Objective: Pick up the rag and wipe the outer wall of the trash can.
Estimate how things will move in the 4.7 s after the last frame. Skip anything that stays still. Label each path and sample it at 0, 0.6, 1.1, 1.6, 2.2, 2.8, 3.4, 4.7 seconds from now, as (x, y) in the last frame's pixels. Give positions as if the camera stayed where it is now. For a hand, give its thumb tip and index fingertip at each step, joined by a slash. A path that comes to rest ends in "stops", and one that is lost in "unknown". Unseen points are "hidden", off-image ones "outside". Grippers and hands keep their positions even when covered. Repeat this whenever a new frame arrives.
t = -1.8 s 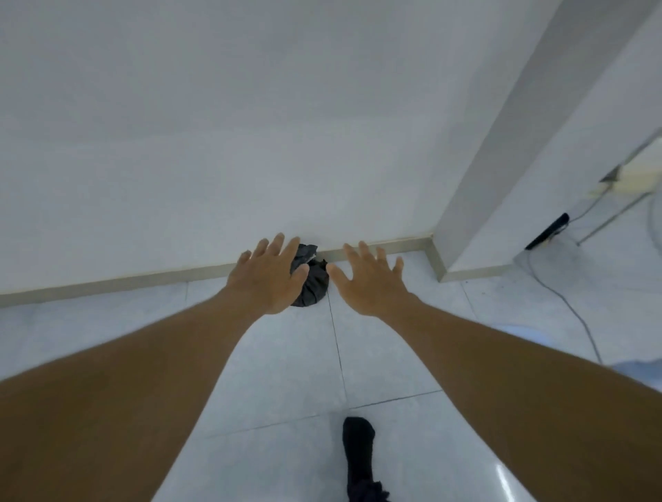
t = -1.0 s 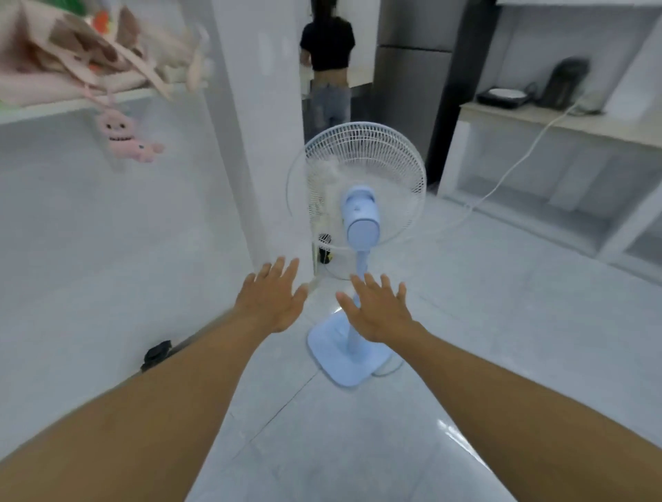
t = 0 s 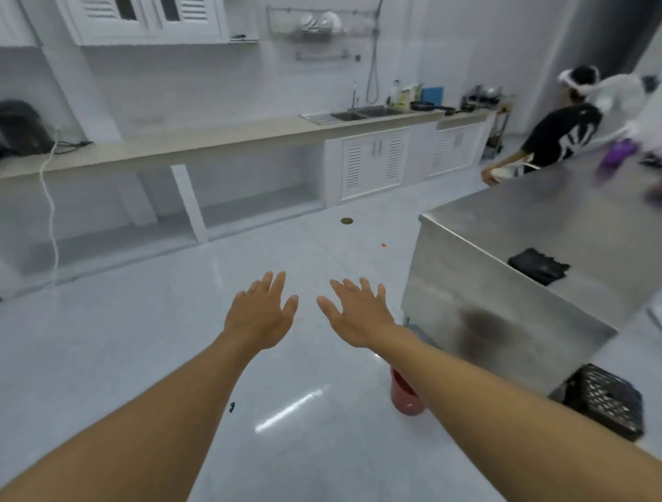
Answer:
black rag: (538, 266) (538, 266) (538, 266) (538, 266) (517, 268) (459, 339) (446, 356) (424, 361)
red plastic trash can: (407, 393) (407, 393) (407, 393) (407, 393) (407, 393) (407, 393) (402, 373) (406, 379)
left hand: (294, 293)/(280, 268) (456, 263)/(449, 241) (520, 252)/(508, 237) (513, 251)/(509, 243) (494, 271)/(493, 265) (452, 355)/(445, 348) (436, 373)/(432, 376) (416, 352)/(412, 363)
right hand: (322, 297)/(335, 278) (480, 279)/(489, 274) (548, 260)/(552, 259) (530, 258)/(539, 254) (513, 281)/(512, 265) (467, 344)/(463, 338) (452, 360)/(449, 360) (425, 362)/(423, 368)

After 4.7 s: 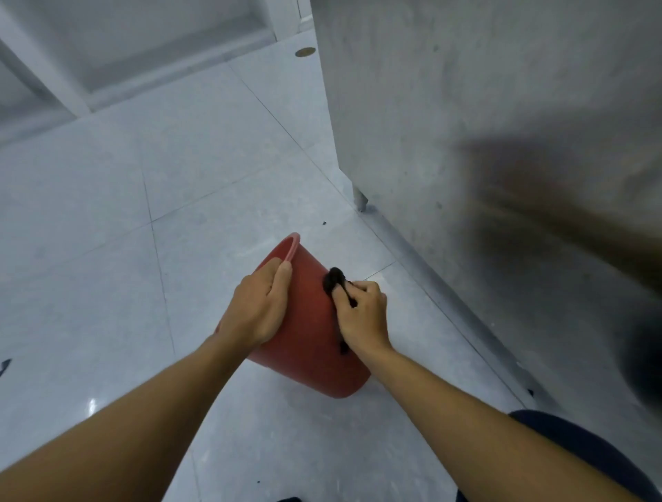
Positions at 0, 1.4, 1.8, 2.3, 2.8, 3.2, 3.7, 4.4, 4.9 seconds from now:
black rag: (336, 285) (374, 259) (379, 262) (382, 262) (386, 260) (366, 260) (333, 289) (382, 284) (392, 286)
red plastic trash can: (305, 326) (315, 317) (313, 324) (328, 330) (329, 334) (327, 323) (332, 315) (337, 312) (339, 311)
left hand: (287, 261)/(286, 291) (313, 252)/(308, 301) (325, 272)/(327, 305) (322, 289)/(316, 289) (329, 295)/(332, 303) (316, 284)/(324, 297) (310, 270)/(317, 282) (320, 266)/(327, 282) (323, 264)/(336, 280)
right hand: (343, 285)/(337, 302) (381, 266)/(370, 281) (385, 270)/(378, 290) (387, 268)/(378, 288) (392, 264)/(387, 283) (362, 271)/(358, 258) (338, 293)/(333, 291) (375, 283)/(368, 292) (397, 287)/(389, 278)

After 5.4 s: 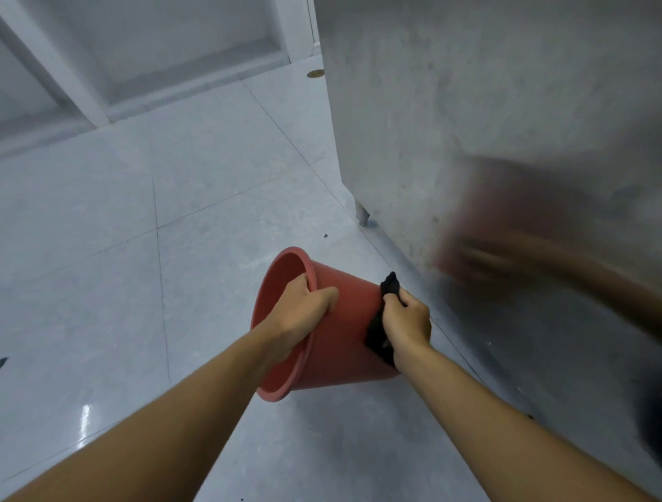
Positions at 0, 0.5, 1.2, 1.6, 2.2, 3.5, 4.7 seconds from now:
black rag: (382, 316) (373, 299) (367, 298) (359, 289) (380, 287) (386, 288) (348, 295)
red plastic trash can: (326, 327) (317, 317) (323, 332) (320, 327) (326, 323) (342, 318) (333, 323)
left hand: (329, 304)/(332, 302) (307, 283)/(313, 282) (317, 276)/(313, 279) (323, 301)/(325, 292) (331, 295)/(326, 287) (325, 278)/(328, 289) (303, 272)/(310, 279)
right hand: (390, 294)/(379, 290) (381, 283)/(369, 276) (368, 291)/(356, 284) (366, 293)/(361, 281) (392, 276)/(380, 271) (397, 280)/(390, 290) (355, 303)/(354, 283)

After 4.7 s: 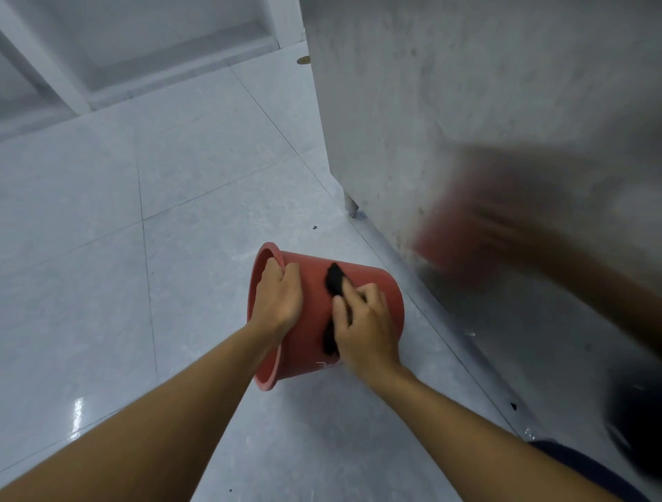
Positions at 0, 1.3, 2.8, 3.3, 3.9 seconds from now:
black rag: (334, 288) (392, 293) (375, 270) (339, 285) (347, 283)
red plastic trash can: (319, 316) (316, 330) (325, 322) stops
left hand: (288, 265)/(296, 272) (295, 269)/(294, 276) (319, 296)/(315, 289) (300, 273)/(298, 269) (290, 272)/(299, 263)
right hand: (341, 296)/(340, 276) (398, 299)/(392, 295) (389, 275)/(376, 269) (356, 290)/(350, 286) (365, 291)/(360, 292)

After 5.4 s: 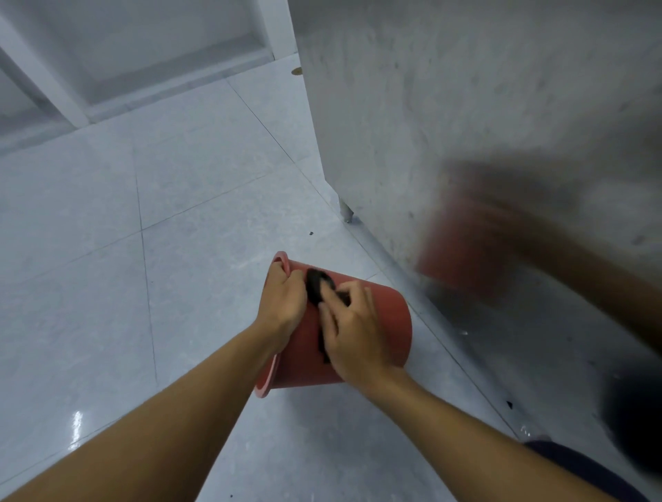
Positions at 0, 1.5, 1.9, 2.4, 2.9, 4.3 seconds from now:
black rag: (319, 291) (353, 280) (408, 291) (386, 289) (402, 288) (305, 37)
red plastic trash can: (323, 329) (331, 324) (337, 324) (334, 324) (313, 287) (307, 263)
left hand: (295, 278)/(296, 270) (309, 273)/(317, 262) (302, 271)/(302, 266) (308, 264)/(303, 263) (349, 288)/(344, 293) outside
right hand: (325, 302)/(322, 281) (353, 298)/(354, 281) (404, 300)/(408, 294) (387, 302)/(393, 279) (415, 290)/(400, 283) outside

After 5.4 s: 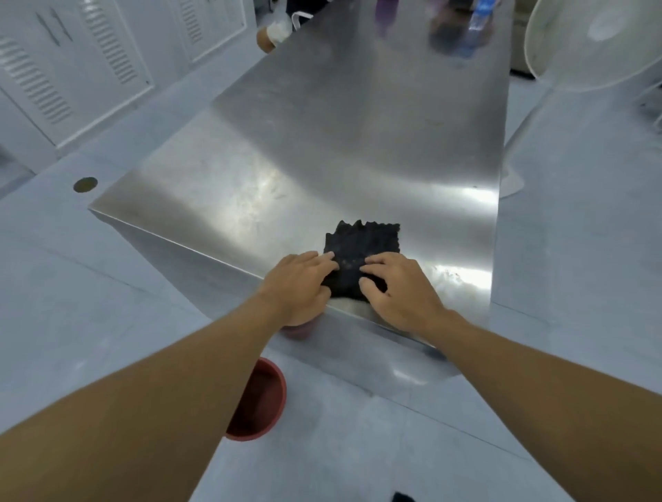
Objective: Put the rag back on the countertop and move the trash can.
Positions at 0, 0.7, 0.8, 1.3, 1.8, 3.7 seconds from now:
black rag: (361, 255) (375, 253) (375, 253) hidden hidden hidden
red plastic trash can: (255, 400) (255, 400) (255, 400) (249, 398) (243, 390) (441, 411)
left hand: (321, 285)/(334, 264) (216, 374)/(211, 352) (218, 385)/(214, 369) (223, 414)/(219, 384) (203, 418)/(205, 378) (408, 409)/(415, 376)
right hand: (362, 280)/(361, 268) (253, 362)/(253, 346) (256, 372)/(257, 358) (274, 386)/(268, 360) (278, 377)/(270, 345) (467, 419)/(469, 396)

